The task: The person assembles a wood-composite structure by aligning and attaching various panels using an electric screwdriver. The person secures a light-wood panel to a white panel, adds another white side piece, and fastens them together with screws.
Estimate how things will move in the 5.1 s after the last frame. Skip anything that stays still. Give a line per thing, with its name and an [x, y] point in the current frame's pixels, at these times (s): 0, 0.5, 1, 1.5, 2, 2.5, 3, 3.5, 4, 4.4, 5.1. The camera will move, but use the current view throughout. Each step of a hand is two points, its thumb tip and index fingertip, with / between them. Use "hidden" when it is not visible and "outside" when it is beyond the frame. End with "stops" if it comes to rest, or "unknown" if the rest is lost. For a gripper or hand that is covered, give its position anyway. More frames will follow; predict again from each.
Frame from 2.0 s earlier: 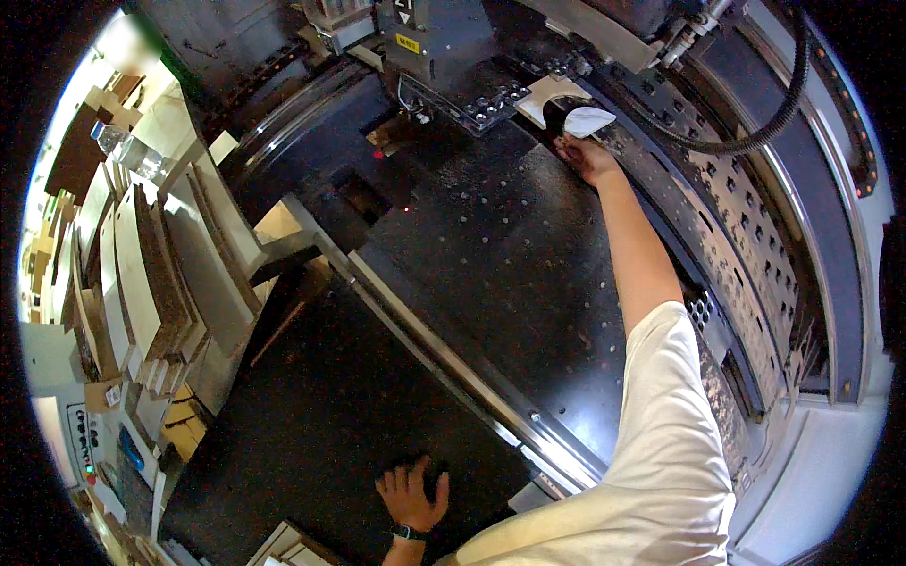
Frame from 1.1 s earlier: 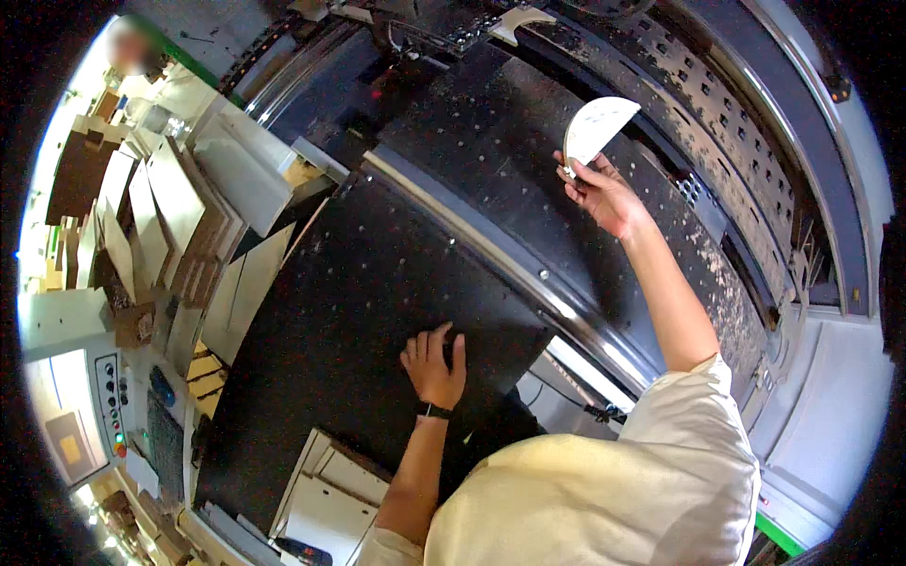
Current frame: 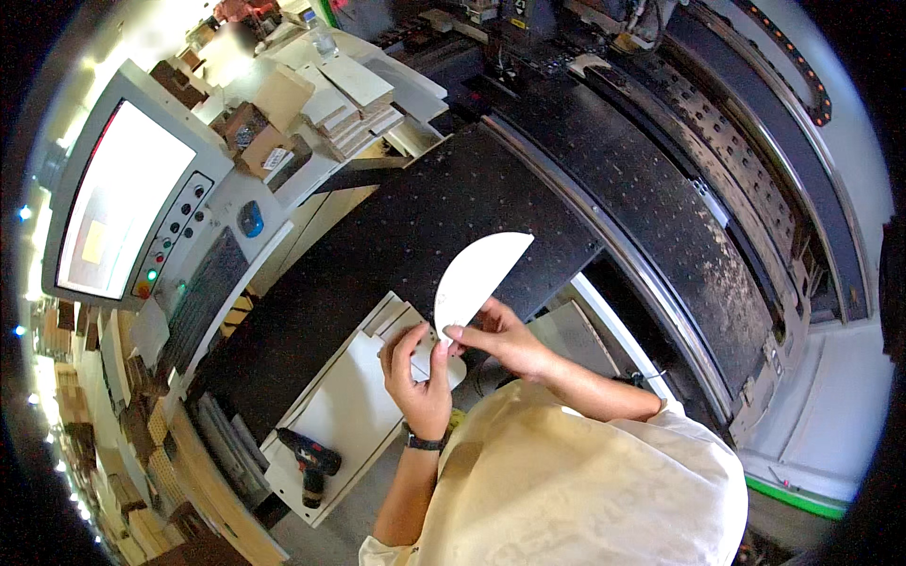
white half-moon panel piece: [476, 276] [386, 352] [306, 402] [189, 407] [113, 377] stops
white panel with arch cutout: [585, 61] [585, 61] [585, 61] [585, 61] [585, 61] [585, 61] [585, 61] [585, 61] [585, 61] [585, 61] [457, 215]
left hand: [440, 343]/[423, 325] [413, 406]/[405, 391] [344, 447]/[336, 430] [222, 428]/[220, 422] [123, 382]/[127, 386] [123, 382]/[125, 388] [187, 464]/[179, 458] [212, 467]/[207, 458] [234, 478]/[229, 472] [241, 488]/[239, 483] [270, 428]/[266, 417]
right hand: [452, 332]/[445, 312] [408, 391]/[400, 374] [334, 419]/[343, 417] [359, 358]/[347, 323] [353, 378]/[341, 350] [209, 284]/[193, 258] [196, 266]/[184, 241] [281, 398]/[277, 386] [417, 274]/[425, 268] [423, 192]/[439, 185] [456, 243]/[459, 236]

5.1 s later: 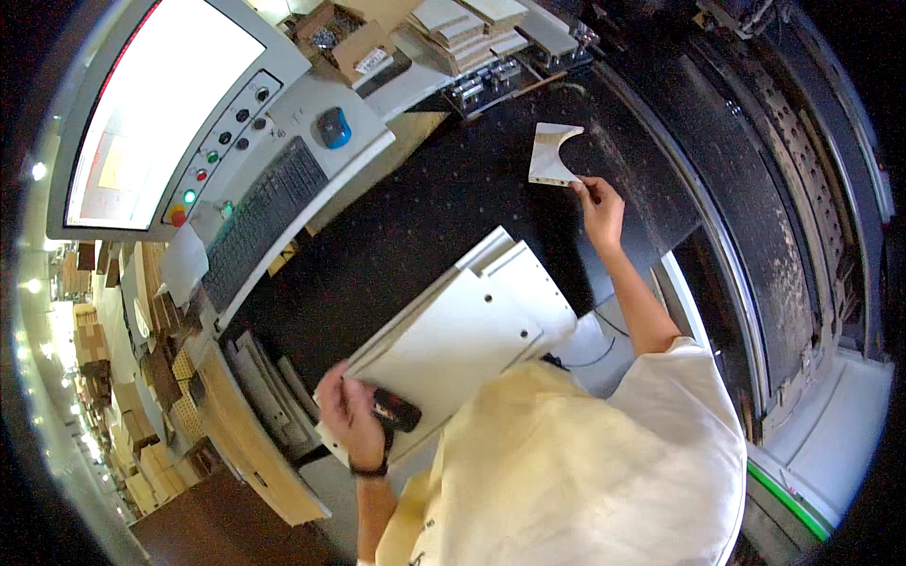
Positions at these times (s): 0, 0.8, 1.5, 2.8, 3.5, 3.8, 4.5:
white panel with arch cutout: [546, 154] [411, 353] [381, 386] [449, 426] [461, 307] stops
left hand: [353, 379]/[347, 364] [434, 323]/[438, 279] [417, 350]/[418, 297] [476, 368]/[466, 349] [405, 324]/[427, 285] [489, 372]/[461, 307] [496, 373]/[463, 316]
right hand: [578, 184]/[580, 178] [561, 322]/[556, 313] [538, 353]/[534, 332] [541, 284]/[538, 269] [576, 228]/[574, 223] [587, 220]/[586, 216] [598, 219]/[598, 214]

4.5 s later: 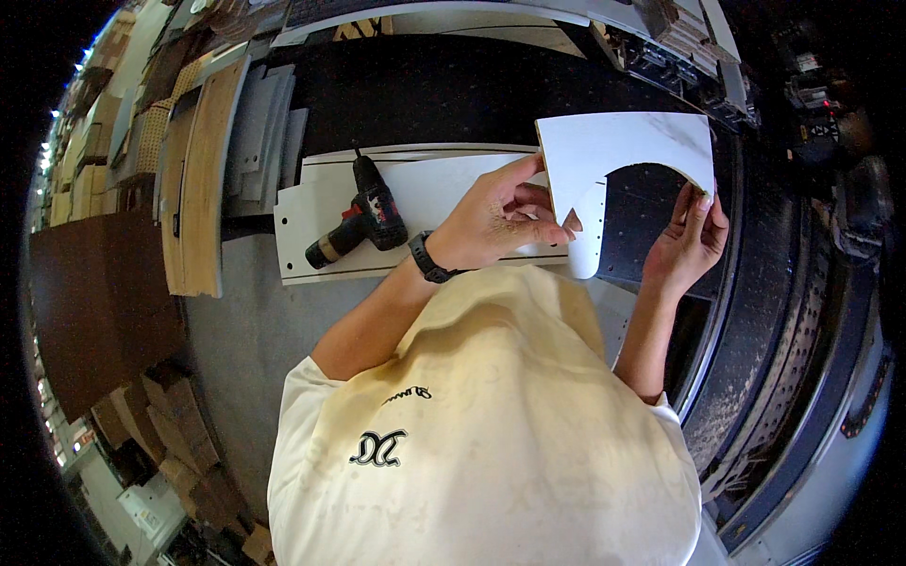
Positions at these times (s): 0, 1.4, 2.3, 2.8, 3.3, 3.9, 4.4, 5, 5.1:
white half-moon panel piece: outside outside outside outside outside outside outside outside [221, 24]
white panel with arch cutout: [630, 140] [703, 392] [603, 277] [576, 207] [559, 126] [496, 104] [432, 126] [443, 117] [441, 97]
left hand: [564, 233]/[572, 166] [587, 413]/[603, 402] [354, 323]/[364, 324] [339, 319]/[352, 316] [355, 310]/[362, 306] [289, 232]/[297, 212] [221, 9]/[203, 14] [210, 9]/outside [204, 55]/[199, 33]
right hand: [702, 203]/[706, 201] [677, 433]/[677, 420] [606, 341]/[613, 320] [597, 270]/[600, 248] [609, 186]/[595, 169] [544, 150]/[535, 142] [444, 183]/[462, 172] [458, 189]/[473, 174] [464, 152]/[476, 141]

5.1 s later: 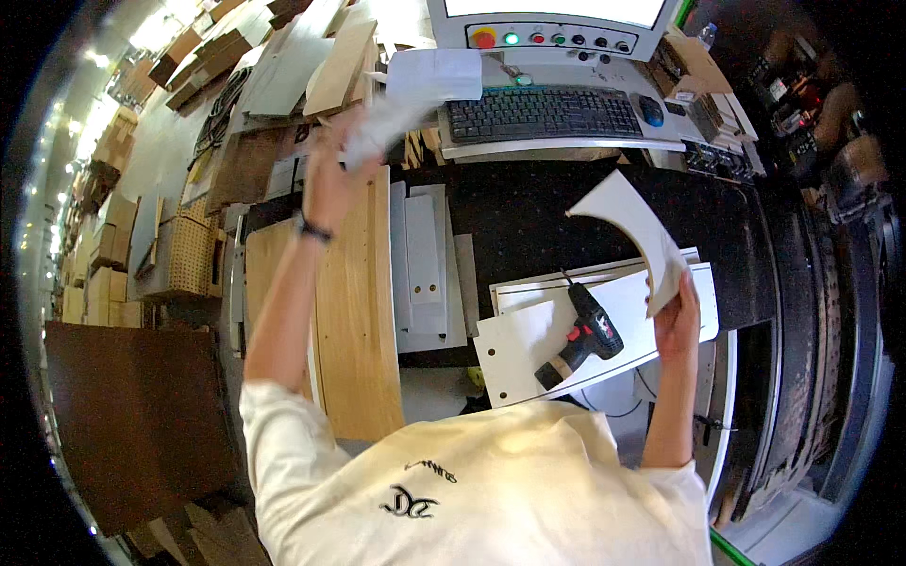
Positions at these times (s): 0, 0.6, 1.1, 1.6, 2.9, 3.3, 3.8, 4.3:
white half-moon panel piece: [394, 117] [597, 298] [613, 296] [607, 295] [560, 319] [557, 329] [479, 340] [507, 314]
white panel with arch cutout: [644, 231] [564, 220] [580, 230] [573, 221] [550, 205] [548, 209] [546, 212] [531, 235]
left hand: [374, 152]/[360, 120] [528, 318]/[565, 294] [540, 321]/[569, 300] [533, 313]/[562, 302] [522, 319]/[514, 300] [519, 327]/[509, 306] [536, 348]/[546, 348] [554, 330]/[567, 339]
right hand: [684, 272]/[669, 261] [634, 208]/[610, 202] [646, 216]/[616, 210] [649, 214]/[617, 210] [636, 228]/[601, 220] [636, 232]/[600, 226] [618, 241]/[585, 230] [599, 256]/[574, 253]

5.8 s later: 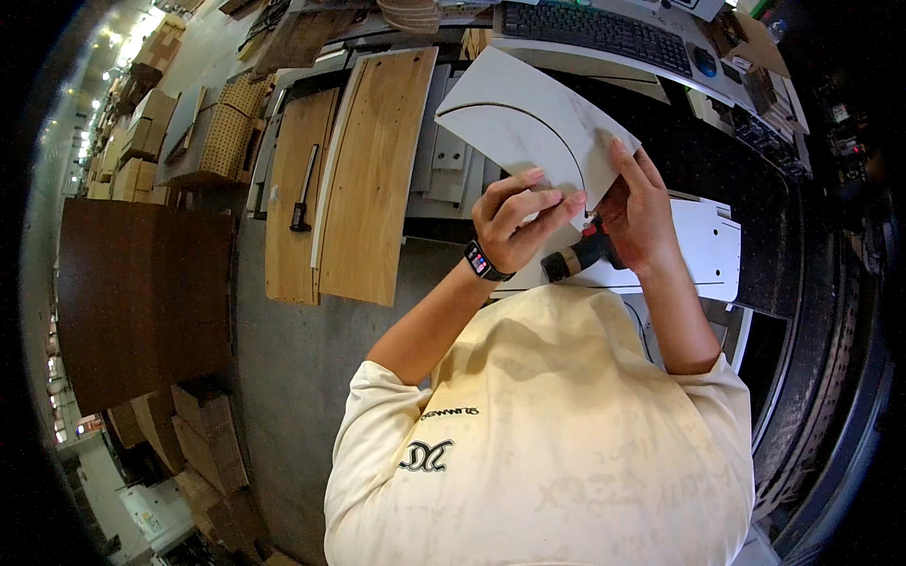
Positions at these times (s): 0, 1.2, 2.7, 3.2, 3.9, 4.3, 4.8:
white half-moon panel piece: [524, 141] [521, 139] [534, 151] [534, 161] [526, 167] [517, 171] [514, 167]
left hand: [570, 199]/[573, 207] [576, 205]/[580, 210] [591, 225]/[610, 224] [593, 232]/[609, 231] [589, 237]/[602, 238] [580, 234]/[593, 238] [580, 229]/[589, 232]
right hand: [619, 142]/[602, 136] [623, 148]/[609, 135] [644, 158]/[632, 134] [644, 162]/[633, 138] [642, 166]/[630, 140] [635, 156]/[621, 138] [633, 148]/[619, 135]

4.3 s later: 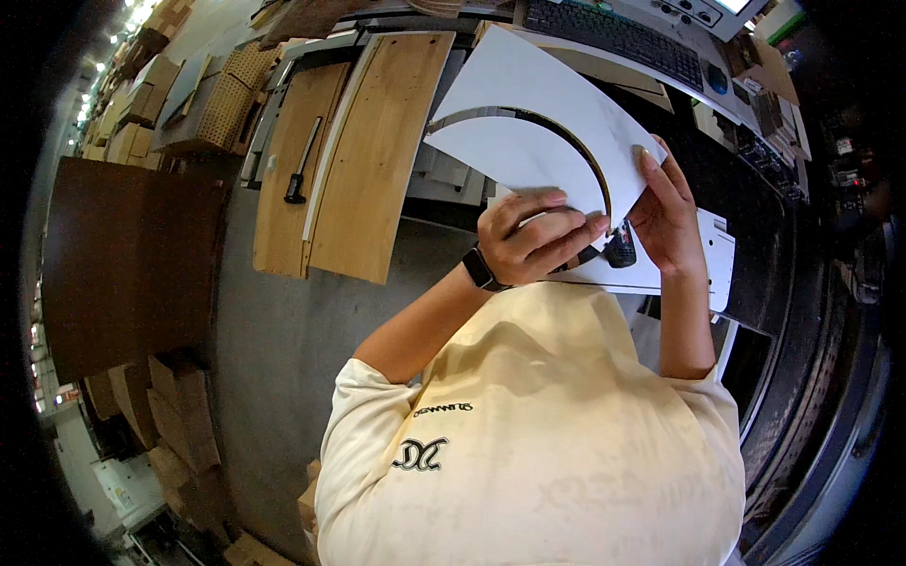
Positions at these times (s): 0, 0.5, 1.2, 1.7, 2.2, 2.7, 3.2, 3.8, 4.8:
white half-moon panel piece: [531, 156] [529, 153] [531, 148] [533, 148] [533, 148] [530, 148] [528, 150] [530, 154] [571, 200]
white panel with arch cutout: [571, 102] [570, 99] [572, 96] [575, 99] [575, 99] [572, 98] [570, 98] [572, 104] [617, 112]
left hand: [587, 226]/[601, 229] [587, 221]/[598, 223] [585, 216]/[596, 220] [586, 216]/[600, 218] [586, 216]/[597, 220] [583, 213]/[590, 218] [582, 216]/[590, 219] [582, 220]/[592, 223] [547, 156]/[545, 162]
right hand: [649, 155]/[636, 137] [648, 147]/[634, 134] [644, 146]/[631, 132] [645, 147]/[635, 134] [646, 148]/[634, 134] [641, 147]/[630, 136] [640, 150]/[629, 138] [642, 154]/[630, 141] [675, 168]/[656, 156]

